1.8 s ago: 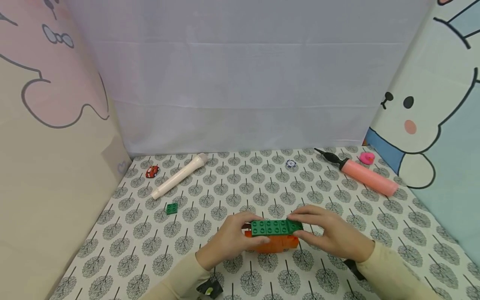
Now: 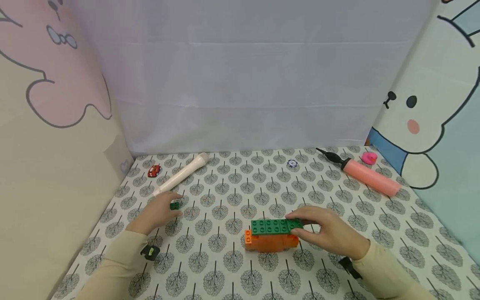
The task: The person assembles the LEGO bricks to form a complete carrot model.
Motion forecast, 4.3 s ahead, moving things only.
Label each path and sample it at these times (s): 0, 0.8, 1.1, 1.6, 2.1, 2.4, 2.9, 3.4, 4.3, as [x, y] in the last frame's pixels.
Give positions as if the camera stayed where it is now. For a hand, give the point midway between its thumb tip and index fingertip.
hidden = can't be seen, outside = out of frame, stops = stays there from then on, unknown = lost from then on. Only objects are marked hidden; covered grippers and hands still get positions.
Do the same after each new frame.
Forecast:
orange and green LEGO carrot: [272, 236] [272, 235] [272, 235] [272, 236] [272, 236] [273, 236] [272, 236] [272, 235] [266, 214]
small green LEGO brick: [175, 206] [195, 202] [231, 213] [250, 225] [251, 225] [252, 225] [252, 226] [251, 226] [248, 191]
small green LEGO brick: [295, 224] [294, 223] [295, 224] [295, 224] [295, 224] [294, 224] [295, 224] [295, 224] [282, 190]
left hand: [182, 205] [199, 203] [233, 213] [254, 226] [256, 227] [256, 227] [255, 227] [251, 237] [246, 212]
right hand: [288, 225] [288, 225] [288, 225] [288, 225] [288, 225] [288, 225] [288, 224] [290, 234] [285, 211]

